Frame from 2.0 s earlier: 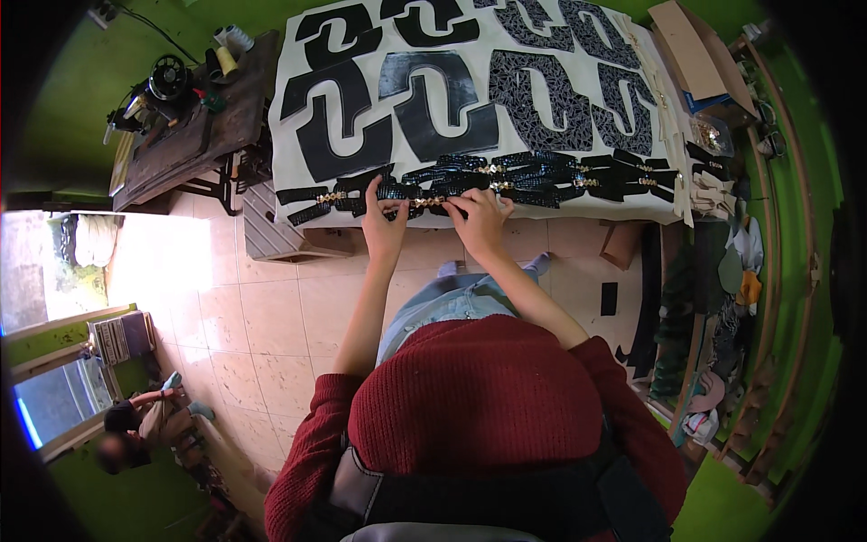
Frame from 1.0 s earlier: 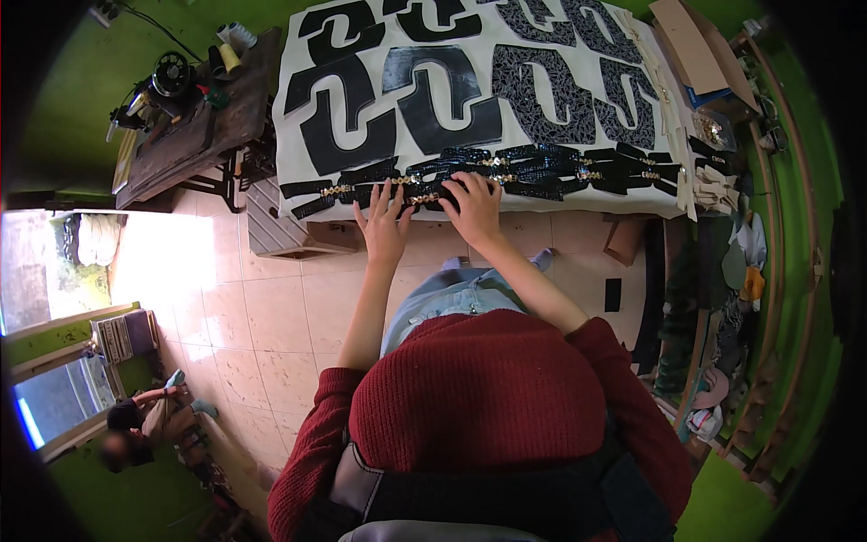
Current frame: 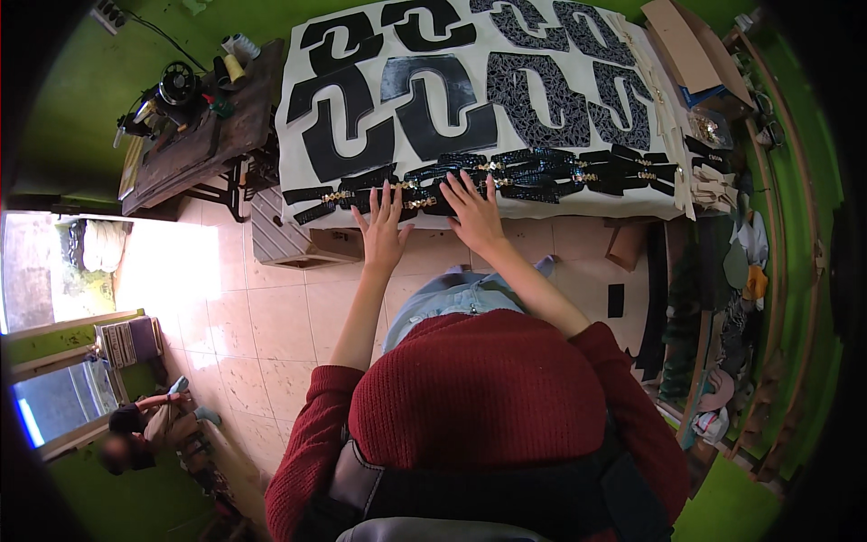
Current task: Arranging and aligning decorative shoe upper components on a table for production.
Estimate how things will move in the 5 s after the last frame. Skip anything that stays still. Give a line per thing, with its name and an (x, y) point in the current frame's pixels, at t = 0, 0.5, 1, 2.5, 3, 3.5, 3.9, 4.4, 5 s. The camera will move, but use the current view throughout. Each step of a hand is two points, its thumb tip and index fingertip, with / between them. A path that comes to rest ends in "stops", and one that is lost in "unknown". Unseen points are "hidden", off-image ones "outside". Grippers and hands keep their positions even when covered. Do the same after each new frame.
black sandal strap with gold ornament: hidden hidden hidden (697, 160) (704, 158) (699, 161) (699, 162) (701, 153) (706, 144)
left hand: (412, 225)/(398, 187) (429, 224)/(416, 193) (509, 200)/(512, 164) (695, 187)/(689, 173) (695, 186)/(691, 171) (685, 165)/(685, 151) (683, 169)/(679, 165) (690, 164)/(684, 153) (702, 149)/(696, 139)
right hand: (451, 220)/(443, 185) (460, 218)/(464, 180) (516, 200)/(522, 166) (707, 175)/(711, 169) (714, 165)/(717, 165) (706, 175)/(708, 169) (705, 176)/(708, 168) (712, 163)/(715, 162) (716, 155)/(719, 157)

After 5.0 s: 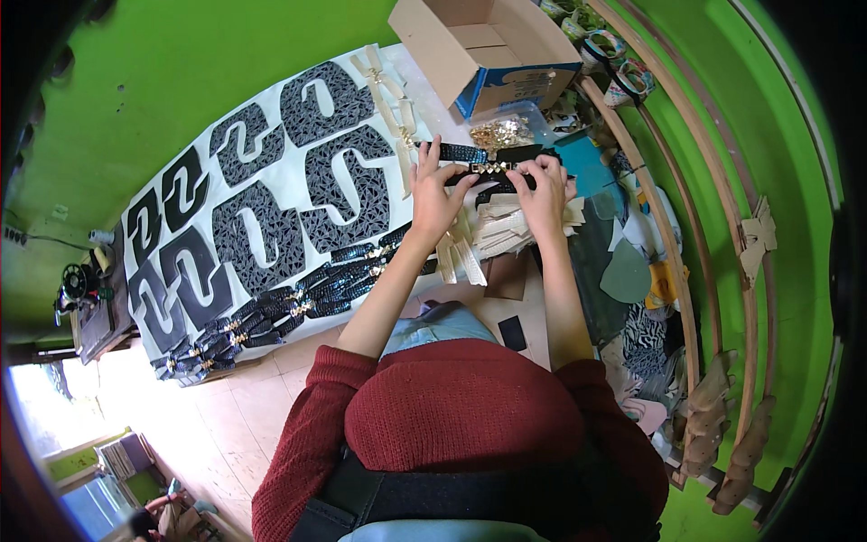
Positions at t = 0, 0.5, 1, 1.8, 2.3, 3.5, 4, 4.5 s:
black sandal strap with gold ornament: (488, 168) (391, 219) (279, 294) (197, 375) (182, 376) (182, 363) stops
left hand: (475, 182)/(465, 172) (373, 230)/(368, 221) (275, 299)/(267, 297) (203, 378)/(201, 375) (187, 374)/(184, 371) (197, 363)/(189, 347) (193, 363)/(185, 347) (192, 364)/(181, 346)
right hand: (508, 175)/(518, 175) (414, 222)/(420, 218) (308, 291)/(315, 285) (220, 367)/(219, 363) (204, 368)/(202, 366) (210, 358)/(200, 342) stops

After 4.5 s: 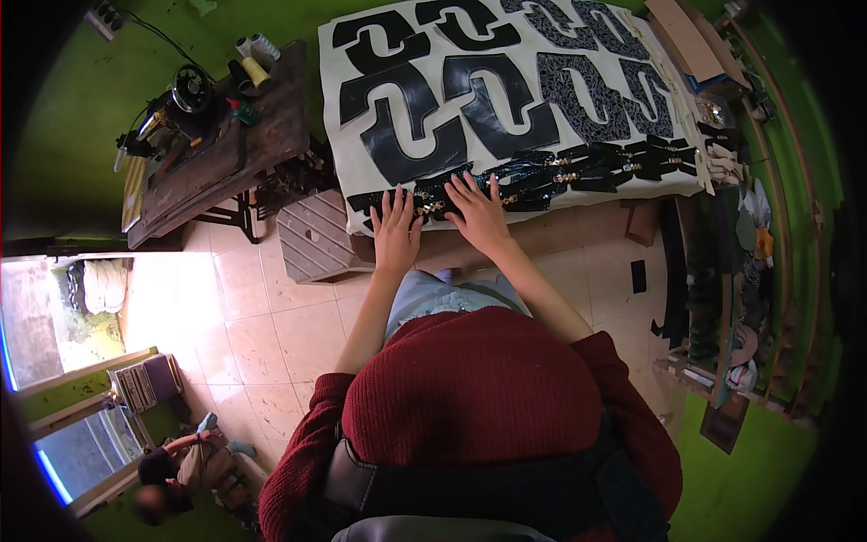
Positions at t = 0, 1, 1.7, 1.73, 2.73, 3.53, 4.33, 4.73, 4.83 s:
left hand: (418, 219)/(409, 192) (440, 239)/(407, 189) (548, 216)/(555, 174) (558, 215)/(568, 173) (683, 194)/(697, 163) (705, 153)/(704, 137) (712, 154)/(700, 128) (710, 136)/(704, 127) (714, 134)/(709, 126)
right hand: (448, 214)/(448, 184) (453, 219)/(456, 185) (553, 218)/(582, 184) (562, 218)/(591, 184) (680, 206)/(688, 182) (718, 158)/(717, 145) (720, 146)/(721, 140) (731, 141)/(733, 135) (734, 141)/(737, 134)

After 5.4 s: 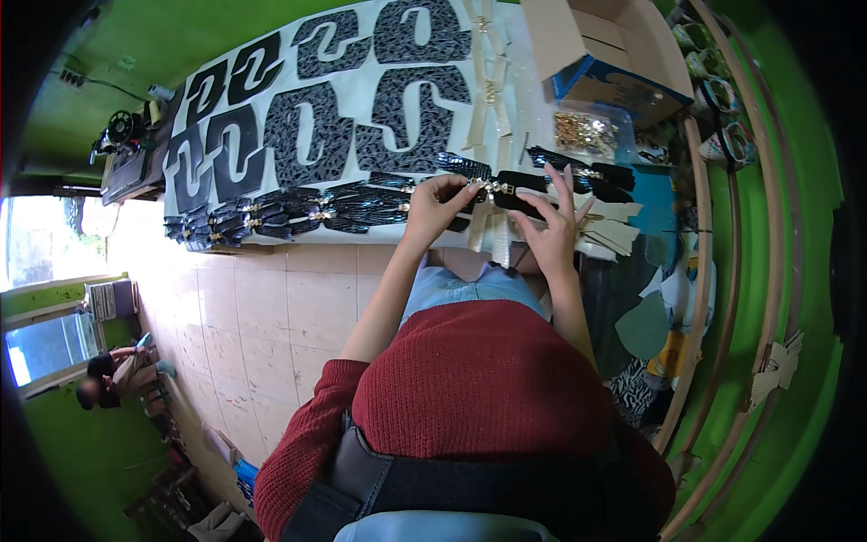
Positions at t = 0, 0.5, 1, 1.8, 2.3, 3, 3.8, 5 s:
black sandal strap with gold ornament: (496, 188) (373, 195) (363, 192) (367, 191) (364, 189) (390, 171) (426, 170) (421, 168)
left hand: (473, 187)/(470, 185) (360, 204)/(359, 196) (353, 205)/(350, 197) (366, 209)/(355, 188) (358, 209)/(350, 196) (387, 193)/(379, 176) (413, 190)/(410, 176) (421, 196)/(428, 170)
right hand: (512, 215)/(519, 198) (402, 214)/(407, 197) (391, 211)/(397, 194) (397, 212)/(396, 194) (396, 211)/(399, 195) (430, 192)/(433, 178) (456, 193)/(461, 176) (438, 192)/(442, 168)

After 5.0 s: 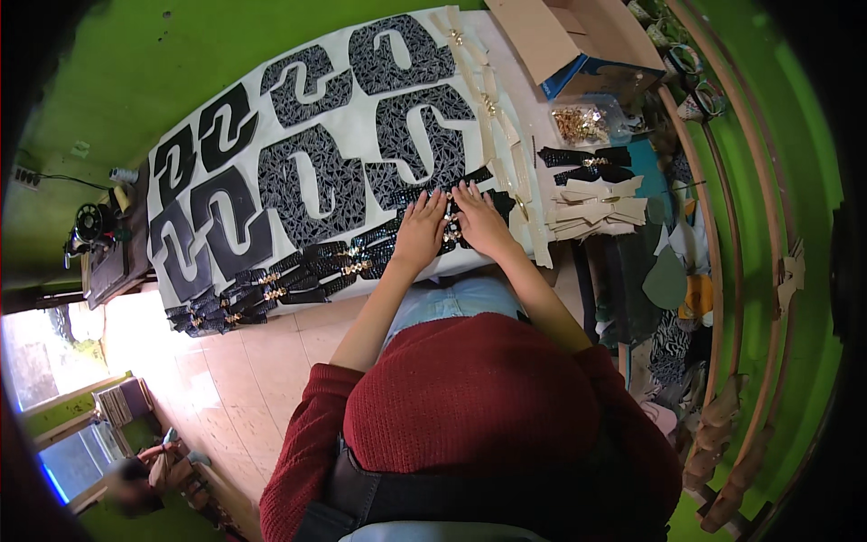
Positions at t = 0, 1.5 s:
left hand: (444, 221)/(443, 194) (565, 192)/(567, 175)
right hand: (458, 213)/(455, 189) (601, 178)/(600, 163)

